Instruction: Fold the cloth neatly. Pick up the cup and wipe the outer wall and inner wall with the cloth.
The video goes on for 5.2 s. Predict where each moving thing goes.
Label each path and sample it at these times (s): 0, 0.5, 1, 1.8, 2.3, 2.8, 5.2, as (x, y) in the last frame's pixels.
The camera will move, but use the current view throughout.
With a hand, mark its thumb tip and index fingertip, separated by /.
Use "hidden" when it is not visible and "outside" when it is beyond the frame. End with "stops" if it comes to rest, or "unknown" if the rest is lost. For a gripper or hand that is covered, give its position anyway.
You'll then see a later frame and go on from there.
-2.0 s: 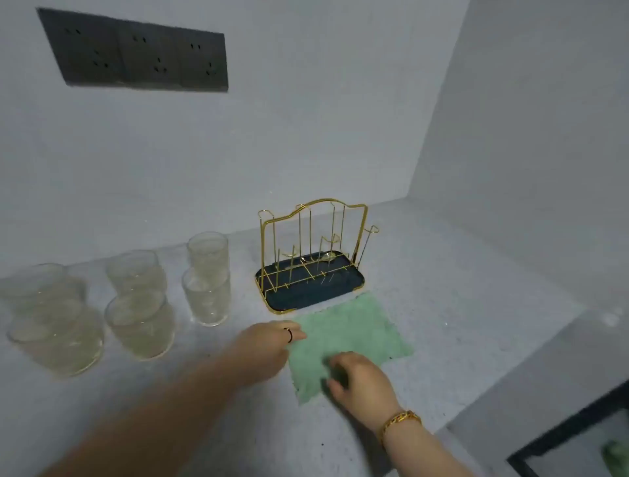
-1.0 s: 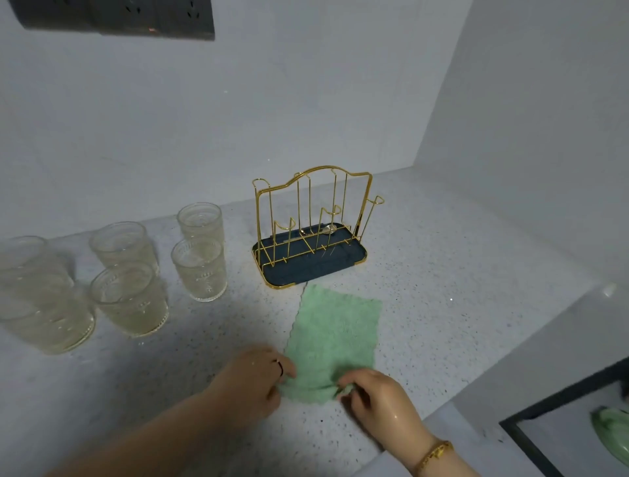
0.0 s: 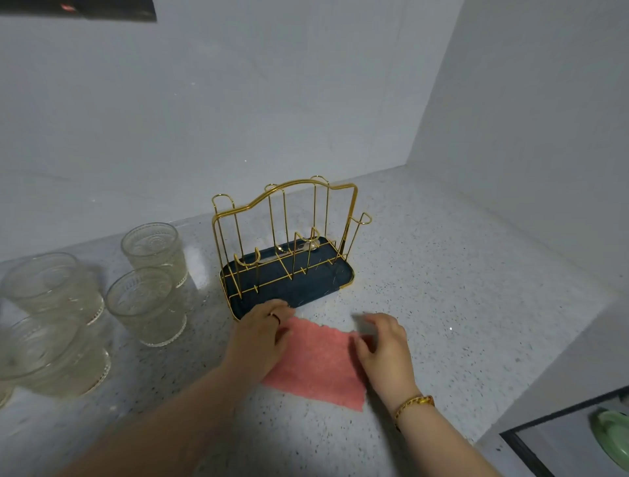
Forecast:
pink and green cloth: (318, 362) (310, 376) (294, 381) (288, 383) (287, 373) (285, 376) (214, 333)
left hand: (292, 318)/(295, 297) (295, 425)/(285, 427) (291, 472)/(284, 472) (260, 342)/(262, 345) (253, 335)/(252, 340) (265, 354)/(264, 334) (182, 315)/(142, 311)
right hand: (357, 334)/(353, 316) (337, 433)/(332, 430) (329, 455)/(320, 448) (302, 354)/(300, 355) (304, 338)/(295, 327) (297, 346)/(295, 340) (221, 312)/(211, 307)

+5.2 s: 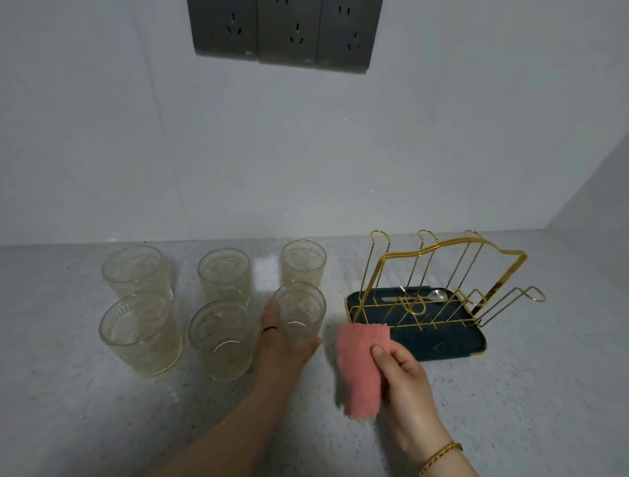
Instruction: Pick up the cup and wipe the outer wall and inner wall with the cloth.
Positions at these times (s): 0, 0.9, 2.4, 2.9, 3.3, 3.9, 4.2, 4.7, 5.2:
pink and green cloth: (361, 368) (353, 358) (380, 348) (432, 296) (409, 318) (377, 355) (404, 290) (429, 324) (397, 309)
clear embossed glass cup: (299, 317) (307, 351) (314, 313) (370, 315) (343, 311) (314, 282) (334, 307) (354, 299) (322, 309)
left hand: (325, 336)/(283, 318) (340, 344)/(343, 335) (362, 346)/(336, 294) (338, 292)/(320, 250) (362, 320)/(349, 294) (322, 281)/(340, 283) (332, 317)/(345, 314) (328, 287)/(308, 253) (329, 336)/(344, 290)
right hand: (369, 348)/(361, 341) (338, 385)/(329, 346) (365, 364)/(375, 243) (414, 285)/(419, 228) (423, 293)/(400, 212) (345, 400)/(383, 252) (417, 274)/(402, 180) (383, 342)/(412, 244) (386, 304)/(385, 208)

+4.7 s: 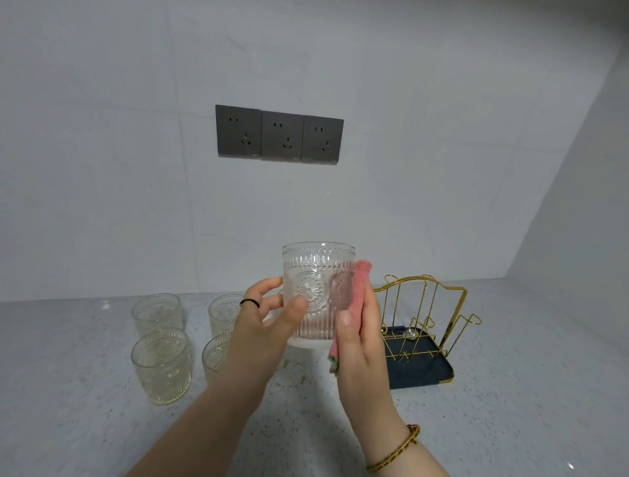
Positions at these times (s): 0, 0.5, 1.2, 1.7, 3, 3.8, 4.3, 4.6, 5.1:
pink and green cloth: (354, 300) (340, 297) (332, 304) (350, 298) (327, 296) (303, 301) (324, 282) (306, 297) (321, 291)
clear embossed glass cup: (317, 294) (301, 305) (298, 304) (314, 302) (299, 306) (282, 289) (284, 295) (278, 289) (294, 300)
left hand: (304, 291)/(293, 275) (303, 312)/(317, 300) (300, 309)/(303, 292) (302, 294)/(292, 275) (295, 297)/(311, 297) (281, 279)/(311, 280) (273, 289)/(314, 286) (280, 276)/(314, 281) (289, 279)/(299, 281)
right hand: (328, 305)/(346, 262) (330, 288)/(333, 245) (320, 303)/(340, 255) (322, 301)/(345, 254) (330, 281)/(318, 247) (294, 318)/(308, 261) (304, 278)/(321, 231) (285, 312)/(312, 245) (297, 299)/(328, 251)

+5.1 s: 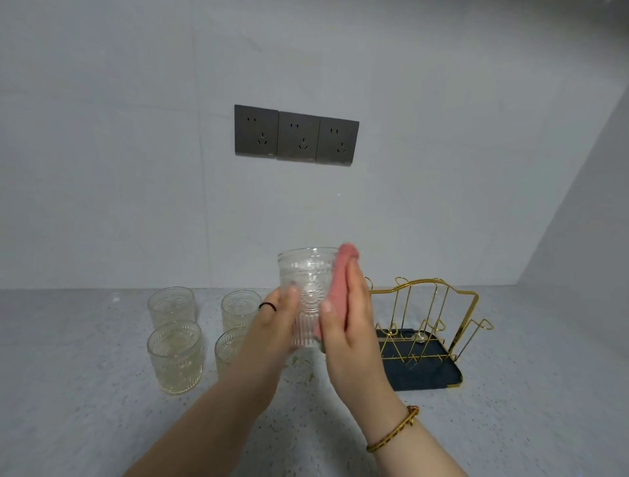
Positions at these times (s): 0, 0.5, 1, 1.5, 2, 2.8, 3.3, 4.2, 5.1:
pink and green cloth: (338, 288) (321, 299) (337, 304) (359, 289) (333, 373) (318, 355) (308, 359) (299, 373) (318, 357)
clear embossed glass cup: (309, 297) (298, 294) (305, 297) (315, 333) (315, 376) (311, 353) (306, 355) (300, 364) (313, 353)
left hand: (306, 276)/(313, 279) (298, 277)/(331, 294) (288, 271)/(332, 280) (323, 360)/(322, 317) (320, 397)/(337, 364) (309, 340)/(312, 322) (300, 347)/(307, 334) (292, 340)/(302, 347) (299, 352)/(302, 315)
right hand: (315, 295)/(346, 250) (296, 322)/(319, 260) (308, 321)/(346, 257) (363, 296)/(362, 261) (327, 391)/(314, 380) (318, 386)/(296, 354) (299, 386)/(283, 355) (303, 395)/(311, 394) (321, 371)/(283, 332)

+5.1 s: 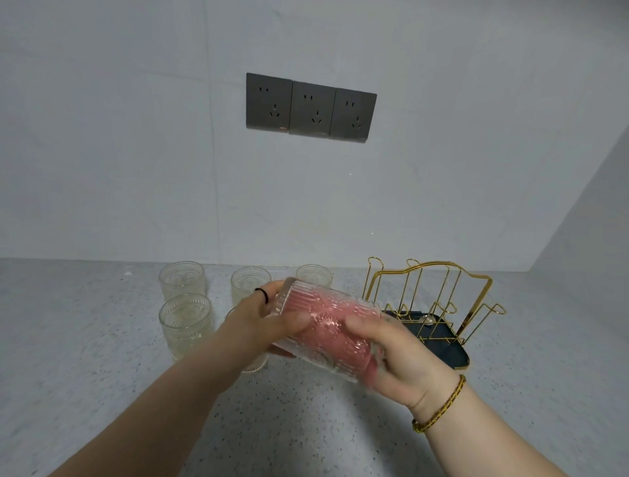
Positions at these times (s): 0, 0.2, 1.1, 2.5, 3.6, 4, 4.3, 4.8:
pink and green cloth: (331, 332) (318, 347) (314, 338) (344, 363) (342, 282) (349, 316) (345, 320) (333, 305)
clear embossed glass cup: (325, 329) (317, 342) (311, 336) (299, 288) (343, 338) (336, 343) (329, 340) (313, 330)
left hand: (313, 326)/(314, 291) (322, 321)/(322, 329) (309, 330)/(311, 326) (337, 328)/(309, 268) (365, 386)/(337, 310) (358, 403)/(336, 311) (349, 395)/(321, 297) (286, 311)/(316, 324)
right hand: (336, 345)/(295, 307) (310, 374)/(303, 356) (305, 383)/(288, 340) (393, 324)/(336, 326) (341, 279)/(339, 252) (340, 303)/(323, 269) (333, 290)/(339, 289) (328, 282)/(323, 273)

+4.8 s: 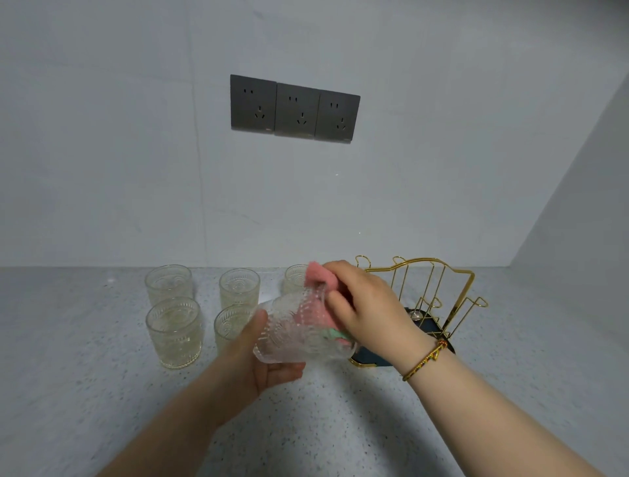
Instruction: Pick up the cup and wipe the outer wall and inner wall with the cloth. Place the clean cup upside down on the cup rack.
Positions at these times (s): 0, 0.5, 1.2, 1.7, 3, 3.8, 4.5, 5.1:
pink and green cloth: (321, 303) (320, 306) (328, 315) (325, 323) (415, 338) (518, 331) (489, 328) (497, 329)
clear embossed glass cup: (303, 328) (299, 330) (299, 327) (294, 335) (321, 311) (456, 224) (434, 276) (435, 278)
left hand: (275, 310)/(306, 322) (275, 304)/(309, 329) (282, 339)/(293, 300) (272, 352)/(284, 300) (321, 322)/(299, 268) (461, 221)/(445, 190) (436, 281)/(441, 253) (447, 266)/(442, 244)
right hand: (316, 280)/(311, 272) (315, 286)/(306, 276) (330, 293)/(322, 299) (326, 299)/(317, 301) (437, 307)/(423, 304) (533, 305)/(513, 305) (496, 314)/(489, 306) (504, 312)/(496, 304)

